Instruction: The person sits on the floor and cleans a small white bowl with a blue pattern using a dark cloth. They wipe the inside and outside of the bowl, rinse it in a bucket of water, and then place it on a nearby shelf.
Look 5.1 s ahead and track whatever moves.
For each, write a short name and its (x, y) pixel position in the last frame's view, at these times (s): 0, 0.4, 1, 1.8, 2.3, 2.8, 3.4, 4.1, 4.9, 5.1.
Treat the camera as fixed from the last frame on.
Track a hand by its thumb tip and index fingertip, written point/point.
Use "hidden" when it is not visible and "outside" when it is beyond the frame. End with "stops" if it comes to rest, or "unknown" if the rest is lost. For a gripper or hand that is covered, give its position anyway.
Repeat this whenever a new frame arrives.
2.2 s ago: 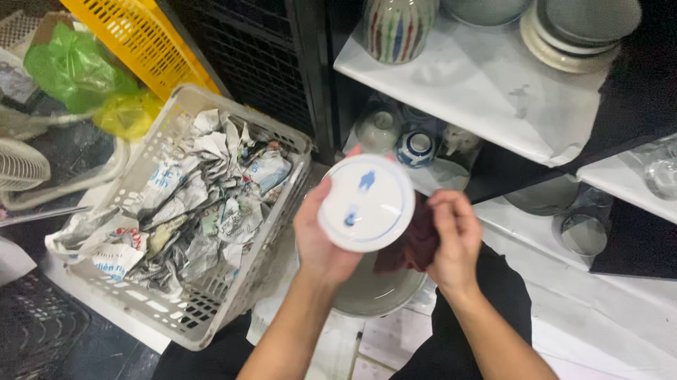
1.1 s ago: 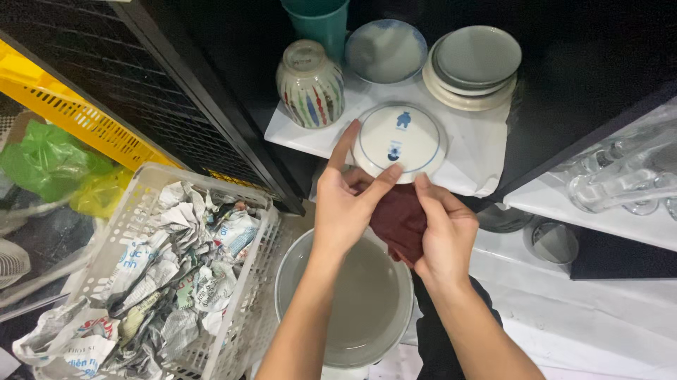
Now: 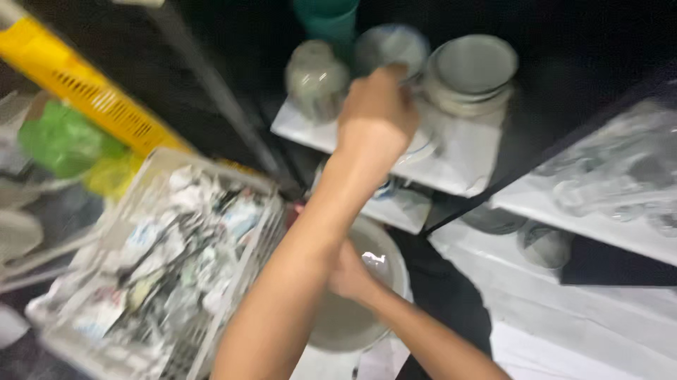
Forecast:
white saucer with blue figures: (415, 137) (415, 137) (415, 137) (365, 150) (377, 121) (383, 111) (391, 100) stops
dark maroon cloth: (295, 213) (268, 229) (297, 231) (246, 253) stops
small blue-patterned white bowl: (391, 51) (391, 51) (391, 51) (365, 81) (376, 69) (387, 88) (323, 246) (321, 272) (332, 274) (332, 273)
left hand: (405, 88)/(408, 67) (354, 191)/(356, 170) (279, 254)/(271, 233) (373, 188)/(379, 169) (393, 162)/(387, 143) (379, 152)/(378, 130) (296, 234)/(322, 218) (316, 266)/(321, 260) (335, 270)/(329, 266) (329, 263)/(325, 264)
right hand: (301, 257)/(302, 216) (256, 251)/(247, 227) (295, 260)/(285, 232) (382, 115)/(380, 106) (401, 99)/(388, 74) (399, 126)/(396, 112) (373, 269)/(357, 258) (337, 267)/(336, 253) (343, 271)/(346, 261) (344, 271)/(351, 260)

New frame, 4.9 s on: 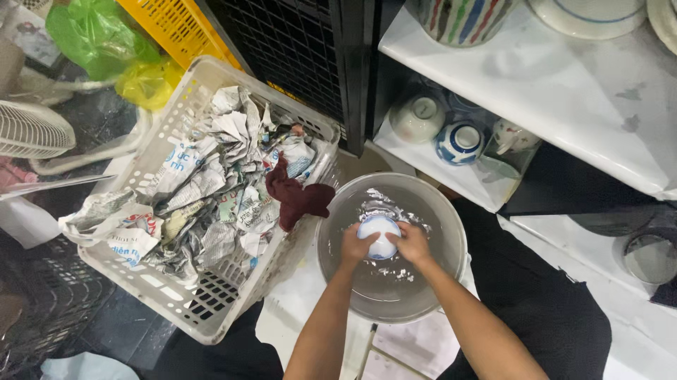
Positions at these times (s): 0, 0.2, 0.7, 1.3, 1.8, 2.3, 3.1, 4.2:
small blue-patterned white bowl: (379, 236) (378, 236) (382, 236) (376, 239) (382, 238) (378, 231) (385, 231) (376, 253)
left hand: (379, 232)/(371, 227) (374, 224)/(367, 223) (390, 246)/(383, 234) (372, 231)/(358, 237) (370, 225)/(370, 233) (377, 239)/(370, 224) (375, 229)/(374, 223) (366, 268)/(368, 242)
right hand: (385, 235)/(389, 224) (386, 234)/(394, 224) (386, 238)/(396, 236) (383, 234)/(382, 231) (392, 223)/(393, 229) (383, 240)/(388, 219) (395, 221)/(392, 223) (376, 251)/(390, 245)

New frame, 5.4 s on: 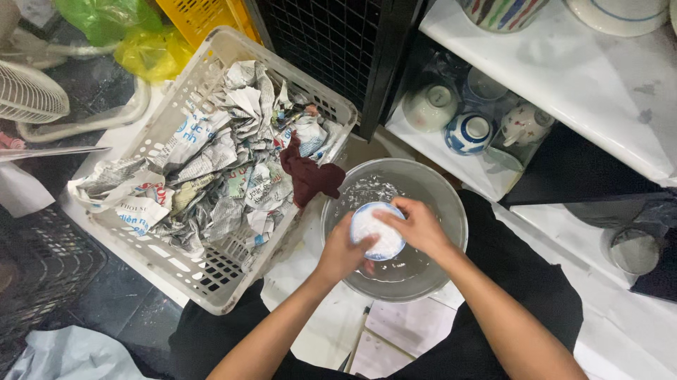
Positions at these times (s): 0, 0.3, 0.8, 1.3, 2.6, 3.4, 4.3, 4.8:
left hand: (376, 236)/(371, 221) (360, 215)/(369, 226) (359, 210)/(363, 220) (370, 226)/(374, 217) (377, 244)/(373, 209) (379, 229)/(370, 206) (362, 202)/(376, 216) (365, 211)/(373, 207)
right hand: (377, 216)/(387, 218) (383, 212)/(382, 221) (383, 207)/(382, 215) (386, 214)/(380, 214) (388, 224)/(380, 211) (387, 225)/(382, 204) (387, 227)/(391, 219) (395, 202)/(384, 202)

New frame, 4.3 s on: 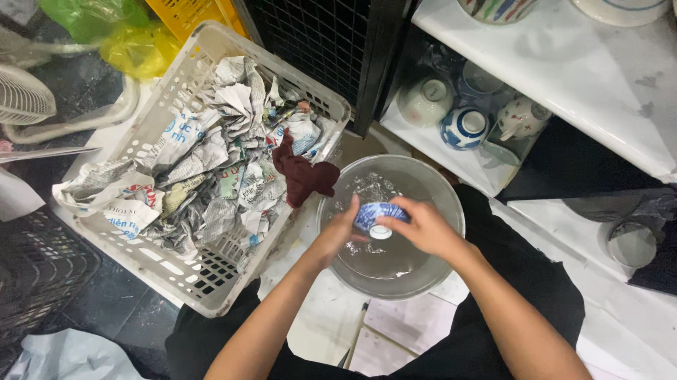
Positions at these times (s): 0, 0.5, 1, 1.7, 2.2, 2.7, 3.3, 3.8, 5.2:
small blue-patterned white bowl: (381, 221) (377, 219) (377, 217) (376, 223) (375, 215) (375, 211) (374, 205) (380, 222) (380, 231)
left hand: (356, 200)/(371, 212) (359, 208)/(368, 203) (363, 208)/(364, 201) (373, 217)/(358, 201) (372, 215)/(363, 203) (362, 207)/(362, 196) (359, 205)/(366, 202) (367, 211)/(375, 206) (352, 207)/(373, 211)
right hand: (382, 224)/(386, 215) (390, 198)/(379, 199) (383, 204)/(378, 202) (382, 214)/(388, 205) (385, 208)/(385, 200) (392, 204)/(390, 194) (388, 204)/(387, 188) (393, 200)/(384, 206) (383, 208)/(377, 209)

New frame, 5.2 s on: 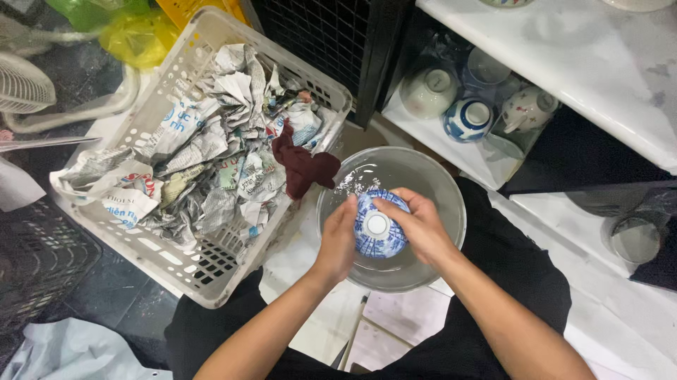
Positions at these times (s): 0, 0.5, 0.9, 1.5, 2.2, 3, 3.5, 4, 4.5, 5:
small blue-patterned white bowl: (380, 224) (379, 227) (377, 228) (376, 228) (378, 227) (374, 213) (374, 221) (383, 217) (392, 199) (389, 211)
left hand: (351, 199)/(373, 203) (358, 200)/(377, 204) (362, 200)/(376, 204) (356, 198)/(371, 206) (355, 198)/(371, 206) (377, 205)/(371, 210) (375, 238)/(372, 234) (373, 237)/(368, 228) (374, 222)/(359, 189) (383, 216)/(378, 201)
right hand: (383, 200)/(377, 202) (383, 200)/(373, 201) (388, 193)/(373, 199) (388, 197)/(373, 203) (384, 200)/(373, 197) (388, 195)/(380, 202) (383, 218)/(382, 215) (386, 220)/(395, 210) (395, 217)/(393, 188) (415, 220)/(399, 201)

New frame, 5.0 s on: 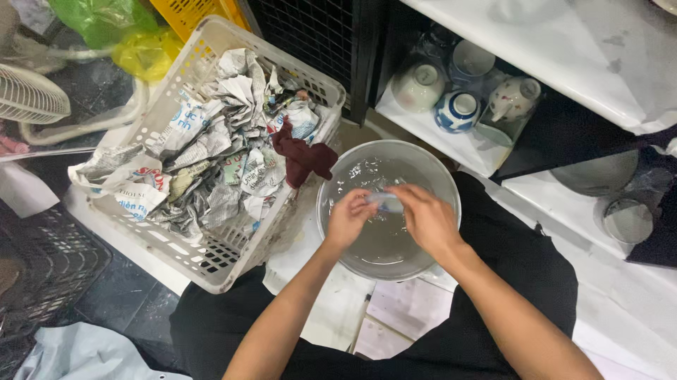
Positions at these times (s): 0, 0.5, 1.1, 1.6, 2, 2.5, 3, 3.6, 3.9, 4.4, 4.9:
dark maroon cloth: (303, 155) (303, 155) (292, 148) (295, 136) (292, 153) (292, 150) (301, 150) (303, 146) (290, 138) (311, 172) (328, 177)
small blue-patterned white bowl: (382, 201) (378, 221) (379, 215) (377, 211) (380, 215) (381, 215) (379, 220) (379, 209) (362, 194) (347, 201) (330, 209)
left hand: (377, 207)/(372, 193) (372, 222)/(371, 227) (369, 223)/(373, 227) (365, 218)/(369, 218) (369, 223)/(369, 210) (374, 223)/(369, 207) (372, 225)/(372, 212) (363, 202)/(371, 206) (342, 193)/(358, 192) (316, 185)/(313, 167) (309, 195)/(316, 182)
right hand: (405, 207)/(390, 189) (359, 182)/(360, 152) (312, 133)/(319, 125) (304, 132)/(296, 109) (324, 194)/(320, 173) (297, 175)/(309, 161) (316, 175)/(332, 167) (309, 142)/(307, 134) (340, 169)/(310, 162) (351, 184)/(355, 163) (362, 163)/(360, 167)

